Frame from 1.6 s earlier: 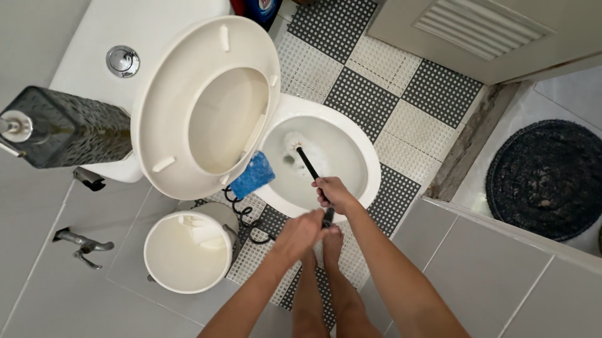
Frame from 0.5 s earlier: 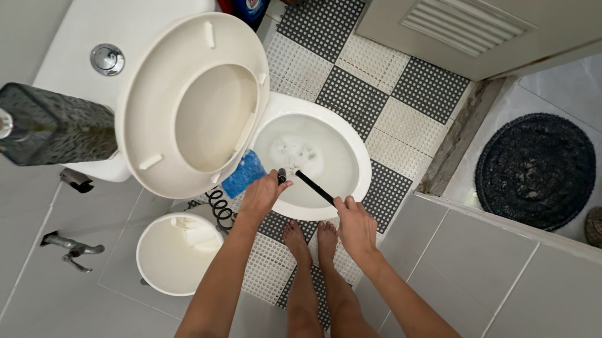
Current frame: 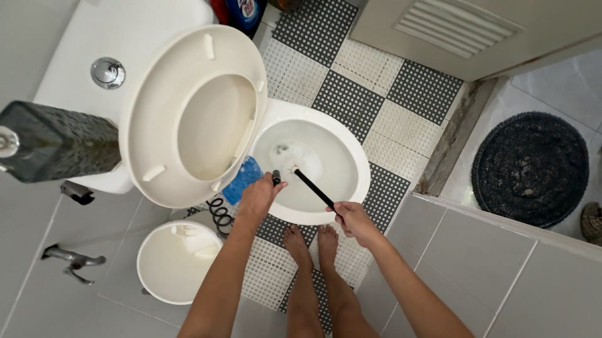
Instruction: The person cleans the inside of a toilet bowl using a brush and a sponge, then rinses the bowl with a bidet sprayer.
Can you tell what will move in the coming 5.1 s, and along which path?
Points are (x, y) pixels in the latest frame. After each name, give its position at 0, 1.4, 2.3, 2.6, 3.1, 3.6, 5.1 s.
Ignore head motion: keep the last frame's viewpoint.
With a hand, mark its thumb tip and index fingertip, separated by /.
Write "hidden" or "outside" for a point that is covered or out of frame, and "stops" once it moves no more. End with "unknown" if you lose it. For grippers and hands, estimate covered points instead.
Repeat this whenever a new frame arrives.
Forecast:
black-handled toilet brush: (311, 186) (272, 41) hidden hidden hidden hidden hidden
black bidet sprayer with coiled hose: (276, 178) (275, 167) (289, 196) (291, 232) (291, 246) (312, 238) (295, 256)
left hand: (287, 185)/(269, 186) (288, 171)/(270, 174) (300, 203)/(283, 203) (304, 244)/(284, 238) (299, 258)/(279, 245) (318, 249)/(301, 239) (300, 269)/(286, 260)
right hand: (337, 205)/(328, 214) (299, 58)/(301, 60) (316, 172)/(310, 174) (293, 194)/(287, 186) (294, 227)/(284, 213) (317, 220)/(308, 204) (298, 240)/(290, 231)

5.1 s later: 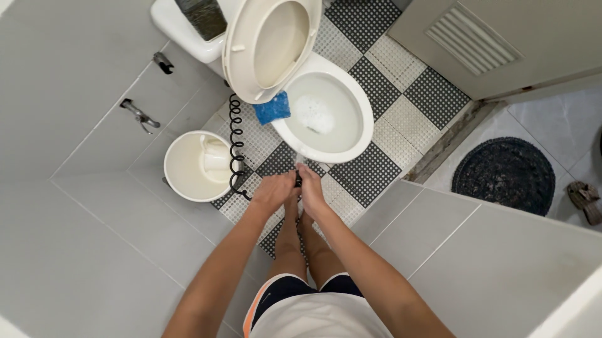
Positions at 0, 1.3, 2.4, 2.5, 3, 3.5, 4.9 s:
black bidet sprayer with coiled hose: (297, 179) (230, 149) (221, 139) (216, 134) (184, 130) (118, 57) (135, 49)
dark glass soap pump bottle: (201, 16) (201, 16) (201, 16) (201, 16) outside outside outside
left hand: (298, 190)/(288, 181) (236, 159)/(226, 151) (230, 152)/(219, 143) (228, 144)/(213, 136) (201, 129)/(187, 127) (129, 48)/(129, 55) (142, 43)/(134, 47)
right hand: (302, 168)/(297, 164) (232, 135)/(235, 129) (208, 104)/(214, 89) (204, 73)/(207, 55) (166, 5)/outside outside (171, 2)/outside

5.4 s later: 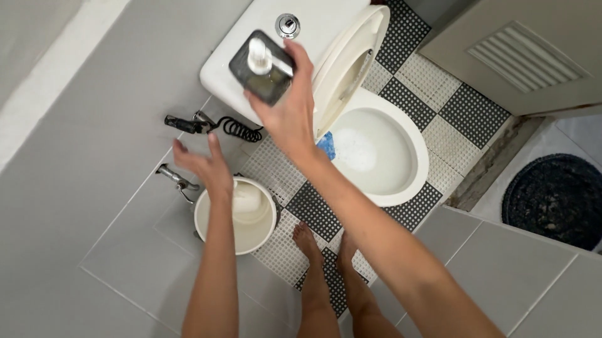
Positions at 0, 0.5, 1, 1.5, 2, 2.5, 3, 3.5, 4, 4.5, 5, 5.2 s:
black bidet sprayer with coiled hose: (184, 125) (184, 125) (184, 125) (184, 125) (184, 125) (184, 125) (184, 125) (180, 116) (245, 174) (279, 188) (275, 206) (274, 210)
dark glass soap pump bottle: (263, 68) (313, 227) (320, 213) (317, 191) (317, 187) (304, 191) (239, 59) (232, 77) stops
left hand: (211, 136)/(175, 141) (300, 210)/(332, 215) (303, 206)/(318, 206) (303, 186)/(316, 187) (305, 182)/(316, 181) (289, 183)/(309, 180) (214, 144)/(186, 139) (193, 117)/(184, 115) (253, 182)/(252, 173) (280, 196)/(287, 193) (260, 184)/(276, 182) (284, 160)/(296, 162)
right hand: (246, 91)/(294, 35) (316, 244)/(304, 193) (298, 215)/(319, 176) (301, 189)/(317, 164) (303, 188)/(321, 160) (293, 205)/(308, 160) (238, 70)/(252, 9) (265, 91)/(284, 51) (294, 192)/(294, 189) (289, 186)/(289, 182) (276, 212)/(280, 195) (275, 219)/(280, 205)

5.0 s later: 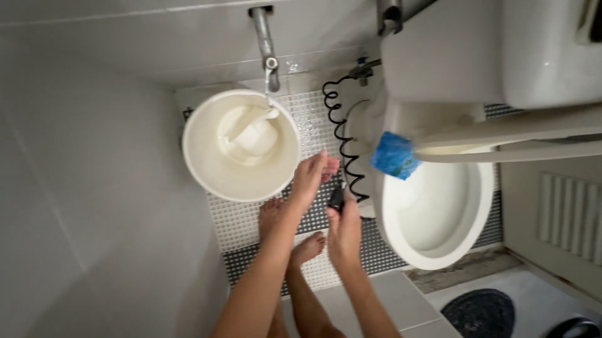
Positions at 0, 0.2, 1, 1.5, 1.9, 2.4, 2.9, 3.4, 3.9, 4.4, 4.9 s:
black bidet sprayer with coiled hose: (337, 199) (331, 202) (341, 197) (337, 247) (344, 251) (384, 267) (378, 304) (370, 324) (377, 315) (378, 304) (408, 292)
left hand: (323, 152)/(335, 162) (363, 147)/(367, 157) (333, 151)/(332, 153) (318, 184)/(314, 180) (320, 192)/(316, 189) (335, 208)/(333, 200) (362, 236)/(362, 229) (372, 252)/(375, 249) (395, 245)/(392, 240) (432, 224)/(431, 206) (440, 235)/(428, 214)
right hand: (331, 205)/(346, 188) (323, 211)/(336, 198) (334, 206)/(343, 198) (332, 248)/(339, 241) (339, 251)/(348, 241) (379, 272)/(372, 267) (382, 309)/(372, 290) (382, 327)/(370, 300) (381, 324)/(373, 297) (385, 308)/(377, 287) (414, 295)/(404, 275)

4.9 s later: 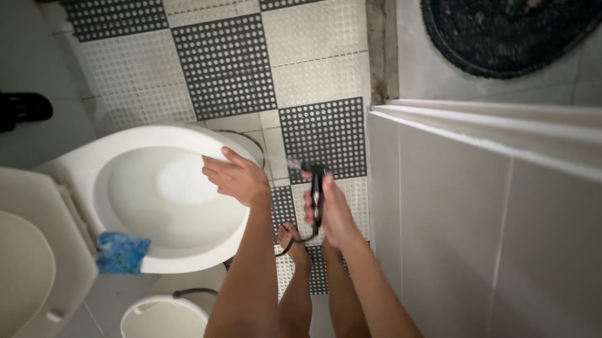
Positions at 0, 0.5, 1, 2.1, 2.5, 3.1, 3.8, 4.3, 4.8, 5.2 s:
black bidet sprayer with coiled hose: (317, 192) (302, 158) (296, 140) (256, 80) (206, 58) (131, 48) (115, 63) (118, 60) (143, 56) (148, 66)
left hand: (224, 148)/(203, 158) (232, 150)/(209, 158) (235, 146)/(213, 153) (226, 133)/(202, 141) (144, 103)/(114, 123) (141, 101)/(115, 125) (143, 103)/(116, 126) (140, 104)/(115, 128) stops
right hand: (331, 176)/(306, 178) (310, 134)/(289, 149) (299, 109)/(278, 131) (249, 51)/(238, 82) (194, 26)/(191, 66) (121, 20)/(121, 57) (104, 38)/(107, 75) (103, 32)/(107, 68) (134, 30)/(137, 66) (141, 41)/(142, 75)

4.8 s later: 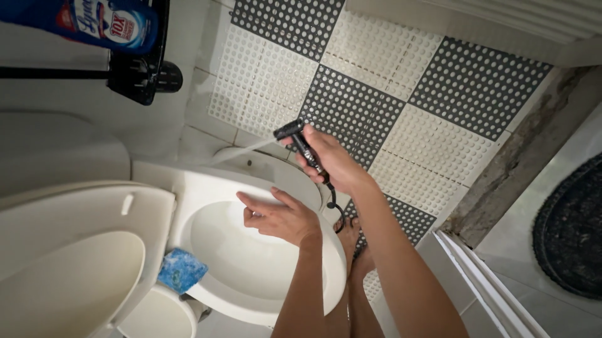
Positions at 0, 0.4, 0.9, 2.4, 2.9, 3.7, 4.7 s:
black bidet sprayer with coiled hose: (304, 148) (304, 159) (343, 188) (383, 269) (342, 337) outside (190, 318)
left hand: (273, 186)/(236, 195) (273, 186)/(237, 196) (272, 186)/(236, 196) (270, 189)/(235, 197) (261, 179)/(226, 195) outside (209, 329)/(213, 321)
right hand: (311, 127)/(287, 147) (311, 139)/(289, 157) (350, 166)/(328, 180) (403, 258)/(372, 257) (388, 262)/(384, 256) outside (191, 329)/(191, 312)

